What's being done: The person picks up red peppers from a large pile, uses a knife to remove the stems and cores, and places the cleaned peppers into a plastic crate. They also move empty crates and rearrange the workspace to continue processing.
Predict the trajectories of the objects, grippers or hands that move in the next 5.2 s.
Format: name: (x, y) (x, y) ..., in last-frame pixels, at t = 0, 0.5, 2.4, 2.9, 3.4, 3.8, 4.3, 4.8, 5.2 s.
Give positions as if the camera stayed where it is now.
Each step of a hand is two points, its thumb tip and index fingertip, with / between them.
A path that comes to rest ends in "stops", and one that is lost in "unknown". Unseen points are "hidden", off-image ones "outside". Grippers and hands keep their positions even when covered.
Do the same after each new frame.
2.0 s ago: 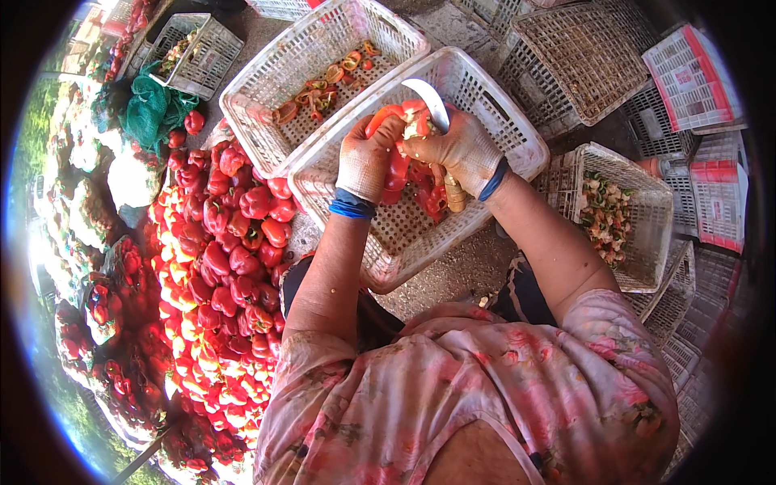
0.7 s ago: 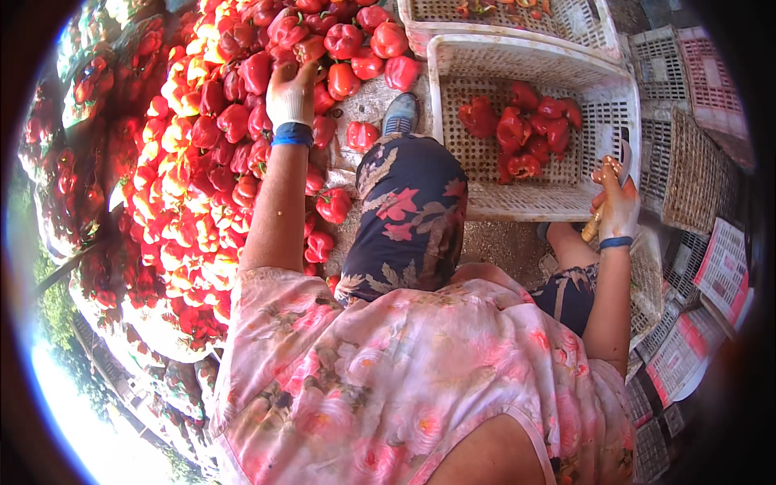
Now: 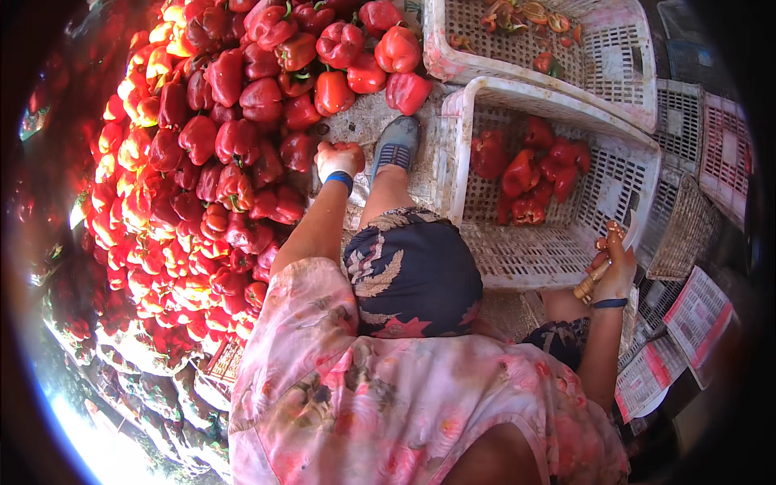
curved knife with wooden handle: (603, 263) (600, 246) (617, 275) (633, 210) (629, 242) (666, 241) (655, 247) (635, 250) (628, 232)
plump red bell pepper: (348, 155) (635, 207) (655, 257) (636, 226) (636, 244) (652, 251) (653, 253) (634, 258) (634, 245)
pepper core with stem: hidden hidden (626, 247) (625, 241) (625, 235) (624, 231) (625, 245) (643, 229) (641, 216)
left hand: (352, 149)/(335, 146) (611, 208)/(575, 91) (668, 233)/(659, 200) (612, 247)/(626, 221) (643, 212)/(634, 205) (657, 199)/(641, 204) (657, 205)/(644, 200) (647, 249)/(640, 235) (646, 243)/(635, 223)
right hand: (615, 230)/(608, 225) (589, 246)/(577, 238) (661, 231)/(650, 219) (633, 207)/(622, 199) (646, 212)/(628, 211) (667, 230)/(663, 223) (656, 242)/(656, 223) (651, 225)/(636, 222) (641, 201)/(635, 210)

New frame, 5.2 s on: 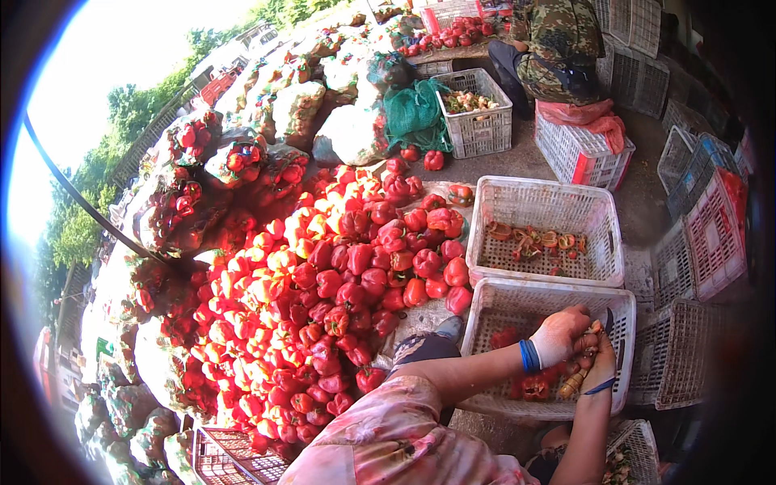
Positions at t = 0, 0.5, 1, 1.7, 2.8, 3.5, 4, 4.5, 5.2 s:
curved knife with wooden handle: (593, 353) (588, 325) (574, 345) (589, 337) (589, 313) (599, 321) (584, 335) hidden hidden
plump red bell pepper: (580, 346) (556, 340) (544, 352) (551, 376) (506, 377) (506, 377) (506, 377) (485, 375) (488, 372)
pepper core with stem: (592, 331) (578, 316) (576, 328) (605, 310) (575, 313) (573, 337) (542, 311) (516, 285) (513, 293)
left hand: (590, 340)/(581, 333) (575, 309)/(576, 316) (581, 316)/(574, 329) (571, 324)/(586, 331) (579, 320)/(573, 327) (583, 348)/(577, 352) (554, 286)/(555, 299) (528, 292)/(519, 278) (522, 301)/(522, 283)
right hand: (599, 327)/(592, 333) (581, 310)/(577, 315) (588, 316)/(575, 321) (615, 311)/(605, 325) (580, 308)/(577, 306) (591, 313)/(591, 310) (570, 340)/(575, 341) (480, 388)/(487, 386) (483, 369)/(494, 375)

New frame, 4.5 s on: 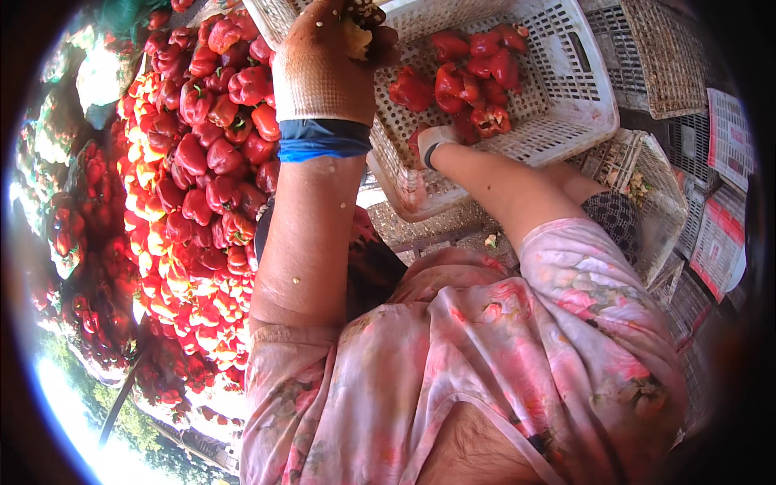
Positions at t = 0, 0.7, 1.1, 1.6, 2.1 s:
curved knife with wooden handle: hidden hidden (512, 110) (548, 74) (552, 57)
plump red bell pepper: (420, 143) (420, 137) (487, 61) (538, 65) (550, 47)
pepper core with stem: (360, 27) (366, 40) (418, 42) hidden hidden
left hand: (390, 24)/(356, 13) (391, 41)/(368, 16) (426, 14)/(430, 9) (523, 93)/(503, 69) (541, 70)/(538, 76)
right hand: (426, 157)/(432, 147) (413, 134)/(429, 130) (494, 36)/(464, 50) (526, 45)/(501, 42) (522, 88)/(503, 31)

